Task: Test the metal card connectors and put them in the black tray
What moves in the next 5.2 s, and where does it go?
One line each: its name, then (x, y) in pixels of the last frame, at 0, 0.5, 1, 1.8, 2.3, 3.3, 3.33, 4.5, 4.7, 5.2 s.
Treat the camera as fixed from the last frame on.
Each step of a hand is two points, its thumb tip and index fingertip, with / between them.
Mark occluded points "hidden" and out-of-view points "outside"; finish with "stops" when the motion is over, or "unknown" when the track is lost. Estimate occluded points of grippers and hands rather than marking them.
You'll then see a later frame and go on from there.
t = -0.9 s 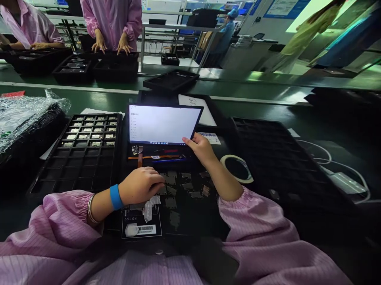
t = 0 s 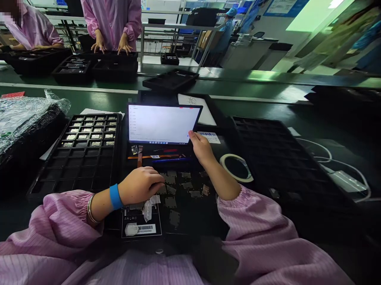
right hand: (189, 130)/(187, 140) (187, 131)/(192, 143) (185, 141)/(182, 135) (181, 145)/(183, 131) (181, 145)/(183, 131) (182, 145)/(182, 132) (182, 145)/(182, 132) (183, 145)/(182, 132) (183, 144)/(182, 134) (183, 139)/(196, 118)

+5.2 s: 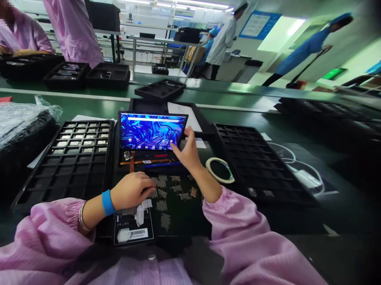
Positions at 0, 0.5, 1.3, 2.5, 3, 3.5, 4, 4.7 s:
left hand: (154, 187)/(156, 190) (154, 188)/(157, 190) (154, 188)/(156, 191) (154, 188)/(156, 190) (154, 188)/(155, 191) (143, 179)/(148, 175) (139, 212)/(144, 202) (139, 211)/(144, 200)
right hand: (172, 145)/(183, 125) (160, 149)/(166, 128) (165, 152)/(155, 146) (164, 152)/(154, 143) (164, 150)/(160, 134) (211, 144)/(208, 124) (156, 206)/(147, 199) (156, 198)/(145, 196)

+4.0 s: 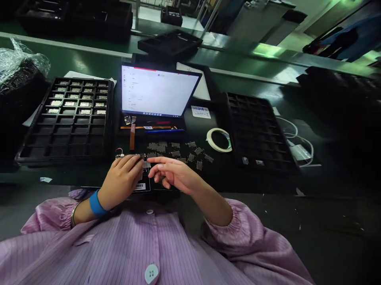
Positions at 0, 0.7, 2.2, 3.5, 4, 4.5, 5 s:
metal card connector: hidden hidden (149, 202) (47, 103) hidden hidden hidden
metal card connector: hidden hidden hidden hidden (51, 106) (57, 109) (144, 195)
small black memory card: hidden hidden (154, 199) (185, 159) (181, 160) (184, 165) (169, 193)
left hand: (141, 170)/(146, 163) (141, 170)/(146, 161) (154, 198)/(155, 199) (51, 110)/(53, 107) (56, 116)/(55, 108) (61, 116)/(56, 114) (142, 203)/(135, 198)
right hand: (157, 165)/(149, 160) (158, 159)/(147, 157) (155, 203)/(158, 210) (185, 160)/(186, 159) (182, 162)/(183, 160) (186, 166)/(186, 163) (172, 192)/(169, 191)

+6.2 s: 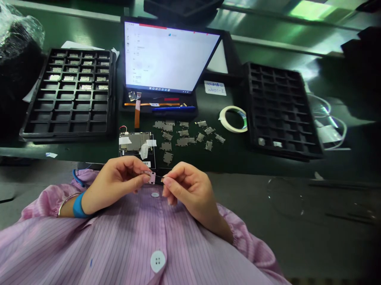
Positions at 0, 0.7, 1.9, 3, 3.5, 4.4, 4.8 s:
metal card connector: (151, 178) (153, 179) (157, 135) (158, 135) (163, 132) stops
left hand: (151, 178)/(150, 175) (155, 180)/(156, 175) (147, 149)/(151, 138) (146, 150)/(154, 138) (160, 136)/(162, 128) (159, 137)/(161, 135) (161, 136)/(160, 136)
right hand: (162, 178)/(167, 183) (154, 178)/(160, 178) (161, 131)/(158, 129) (161, 132)/(157, 129) (165, 132)/(161, 128) (166, 132)/(162, 124) (165, 132)/(162, 124)

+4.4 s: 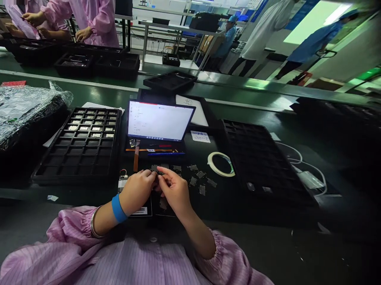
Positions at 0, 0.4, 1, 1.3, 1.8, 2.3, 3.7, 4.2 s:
right hand: (159, 176)/(156, 168) (159, 176)/(156, 168) (164, 186)/(158, 177) stops

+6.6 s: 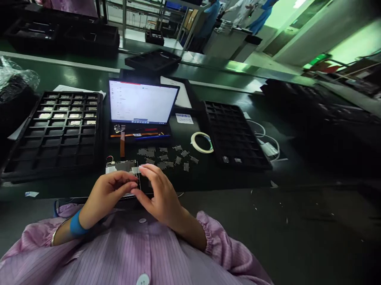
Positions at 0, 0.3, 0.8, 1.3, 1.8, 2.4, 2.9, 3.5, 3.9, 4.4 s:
metal card connector: hidden (139, 197) (145, 198) (139, 155) (144, 152) (144, 152) hidden hidden hidden hidden
small black memory card: hidden hidden (148, 195) (170, 181) (160, 186) hidden hidden hidden hidden hidden
metal card connector: (177, 148) (177, 148) (177, 148) (177, 148) (177, 148) (177, 148) (178, 147) (187, 129) (143, 119) (140, 140)
metal card connector: (169, 164) (169, 164) (169, 164) (169, 164) (169, 164) (169, 164) (170, 164) (148, 146) (131, 133) (132, 145)
left hand: (136, 183)/(138, 180) (140, 192)/(141, 191) (144, 196)/(143, 195) (138, 157)/(141, 156) (147, 177)/(148, 170) (127, 180)/(131, 175) (171, 168)/(170, 162) (181, 150)/(172, 147) (133, 132)/(135, 129) (133, 139)/(137, 136)
right hand: (135, 188)/(133, 178) (141, 193)/(144, 198) (147, 199)/(151, 206) (172, 181)/(172, 190) (163, 184)/(163, 190) (183, 142)/(180, 142) (179, 151)/(178, 147) (186, 131)/(193, 129) (146, 123)/(142, 125) (144, 143)/(135, 131)

